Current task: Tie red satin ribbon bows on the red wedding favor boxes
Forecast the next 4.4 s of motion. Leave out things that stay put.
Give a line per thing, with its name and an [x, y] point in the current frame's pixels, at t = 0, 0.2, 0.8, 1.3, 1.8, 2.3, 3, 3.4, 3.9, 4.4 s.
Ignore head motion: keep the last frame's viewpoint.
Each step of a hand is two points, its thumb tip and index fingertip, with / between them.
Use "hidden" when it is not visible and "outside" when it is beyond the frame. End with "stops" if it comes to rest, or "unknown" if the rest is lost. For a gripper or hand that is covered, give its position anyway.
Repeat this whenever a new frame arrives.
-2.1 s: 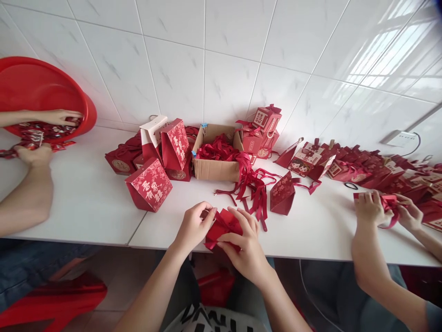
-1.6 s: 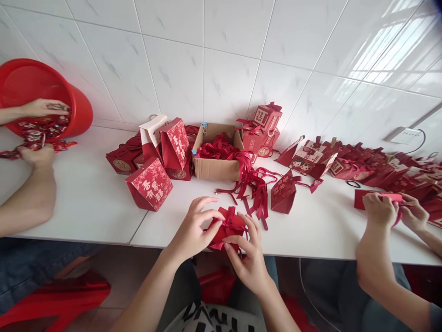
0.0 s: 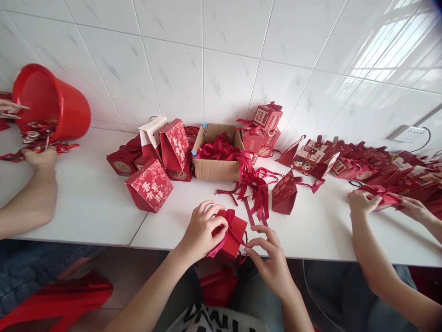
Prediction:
left hand: [223, 224]/[224, 229] [223, 225]/[227, 221] [215, 225]/[216, 223] [222, 224]/[218, 228] [221, 216]/[219, 230] [221, 215]/[219, 229] [220, 214]/[209, 223] [220, 215]/[208, 224] [203, 212]/[205, 208] [203, 224]/[203, 224]
right hand: [250, 247]/[250, 249] [258, 220]/[256, 216] [239, 213]/[235, 210] [239, 222]/[232, 211] [234, 229]/[232, 223] [226, 228]/[224, 228] [227, 232]/[225, 235] [227, 233]/[225, 235] [247, 241]/[255, 212] [217, 261]/[249, 228]

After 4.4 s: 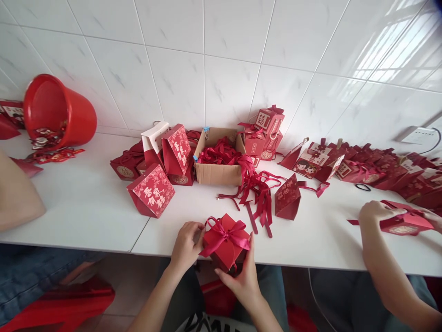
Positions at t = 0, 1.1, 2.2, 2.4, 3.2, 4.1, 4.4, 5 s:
red hexagonal favor box with satin bow: [227, 243] [314, 232] stops
red floral triangular favor box: [151, 192] [151, 192] [180, 204] [200, 213] [218, 234] [213, 249] [212, 250] [217, 263]
short red handle strap: hidden hidden hidden hidden hidden [222, 196] [224, 198] [222, 212]
left hand: [205, 230]/[205, 230] [203, 230]/[204, 232] [183, 221]/[171, 216] [201, 236]/[190, 232] [205, 219]/[211, 217] [203, 234]/[206, 232] [201, 236]/[204, 234] [205, 243]/[209, 245]

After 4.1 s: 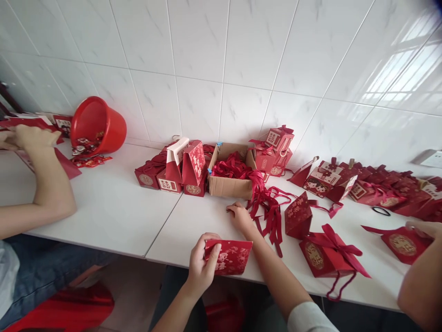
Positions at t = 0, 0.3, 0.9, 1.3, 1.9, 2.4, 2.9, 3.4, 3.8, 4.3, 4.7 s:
red floral triangular favor box: [229, 257] [228, 259] [234, 270] [241, 286] [236, 299] [240, 299] [237, 296] [240, 317] [235, 313] [226, 258] [234, 259]
short red handle strap: [233, 208] [235, 210] [235, 224] [235, 242] [233, 257] [235, 263] [236, 264] [241, 275] [247, 264] [236, 266] [231, 265]
left hand: [216, 243]/[219, 241] [215, 245]/[217, 244] [219, 252]/[223, 254] [224, 266]/[229, 266] [222, 274]/[227, 275] [223, 288]/[229, 291] [224, 290]/[230, 295] [226, 297]/[230, 300] [219, 280]/[223, 285] [212, 251]/[217, 246] [222, 262]/[229, 254]
right hand: [233, 210]/[226, 209] [235, 208]/[229, 206] [236, 223]/[232, 223] [238, 245]/[232, 240] [237, 254]/[233, 250] [239, 252]/[240, 248] [240, 253]/[241, 247] [242, 259]/[245, 254] [252, 246]/[254, 242] [247, 260]/[244, 261] [240, 259]/[236, 260]

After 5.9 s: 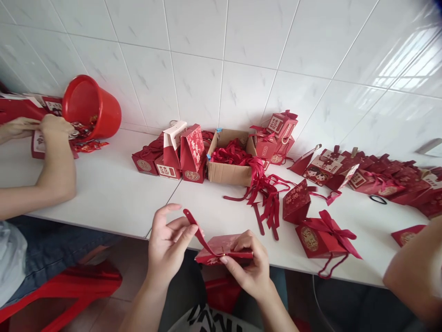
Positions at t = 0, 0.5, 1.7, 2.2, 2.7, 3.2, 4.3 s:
red floral triangular favor box: [222, 250] [232, 249] [236, 246] [234, 254] [232, 254] [234, 252] [292, 163]
short red handle strap: [198, 232] [216, 254] [216, 263] [214, 253] [214, 255] [217, 251] hidden
left hand: [193, 225]/[185, 212] [219, 248]/[223, 246] [218, 268]/[229, 255] [218, 254]/[225, 257] [218, 256]/[225, 259] [220, 252]/[228, 257] [211, 233]/[212, 223]
right hand: [225, 257]/[238, 255] [228, 257]/[241, 254] [233, 260]/[247, 268] [230, 261]/[245, 273] [231, 264]/[244, 276] [233, 261]/[247, 278] [316, 165]/[320, 165]

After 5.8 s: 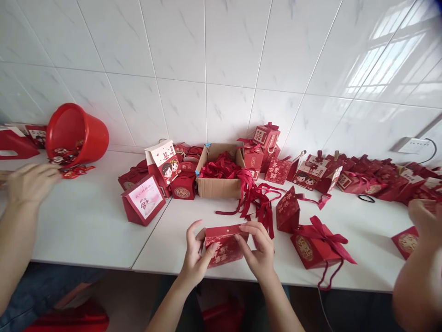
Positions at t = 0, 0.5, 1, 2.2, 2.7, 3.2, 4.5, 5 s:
red floral triangular favor box: [224, 245] [231, 250] [230, 251] [223, 296] outside outside [233, 200] [229, 195]
short red handle strap: hidden hidden hidden hidden [272, 219] [276, 243] [251, 217] [238, 219]
bunch of loose red ribbons: [259, 203] [259, 203] [266, 216] [267, 205] [262, 197] stops
left hand: [213, 241]/[206, 222] [219, 248]/[222, 250] [217, 246]/[221, 249] [211, 280]/[214, 278] [198, 327]/[204, 324] outside [229, 195]/[227, 187] [238, 207]/[235, 218]
right hand: [239, 237]/[239, 232] [256, 238]/[245, 241] [254, 245]/[252, 238] [257, 226]/[259, 226] [272, 214]/[271, 206] [280, 226]/[282, 218] [255, 201]/[255, 199] [244, 212]/[244, 212]

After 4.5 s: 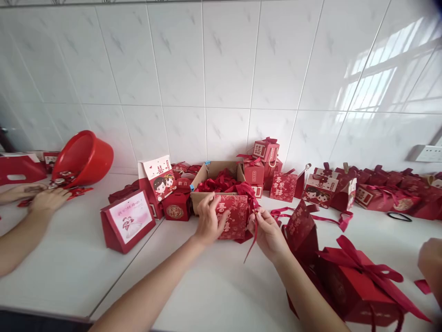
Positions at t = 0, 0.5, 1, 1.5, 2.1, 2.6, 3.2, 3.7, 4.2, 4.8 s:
red floral triangular favor box: [231, 217] [227, 210] [227, 210] [227, 210] [227, 210] [227, 210] [227, 210] [227, 210] [228, 215] [240, 228]
short red handle strap: [253, 238] [237, 240] [239, 243] [236, 248] [237, 235] [237, 235] [238, 240] [240, 238] [243, 236] [252, 241]
left hand: [227, 211]/[224, 200] [236, 224]/[234, 239] [239, 225]/[238, 237] [235, 228]/[235, 236] [234, 228]/[234, 236] [236, 230]/[236, 240] [237, 222]/[238, 232] [238, 223]/[237, 233] [216, 203]/[209, 198] [229, 218]/[223, 202]
right hand: [257, 215]/[258, 213] [244, 229]/[245, 230] [239, 230]/[240, 232] [238, 228]/[239, 230] [237, 228]/[235, 232] [238, 229]/[237, 233] [238, 228]/[234, 223] [240, 228]/[236, 224] [242, 224]/[239, 223] [248, 221]/[246, 220]

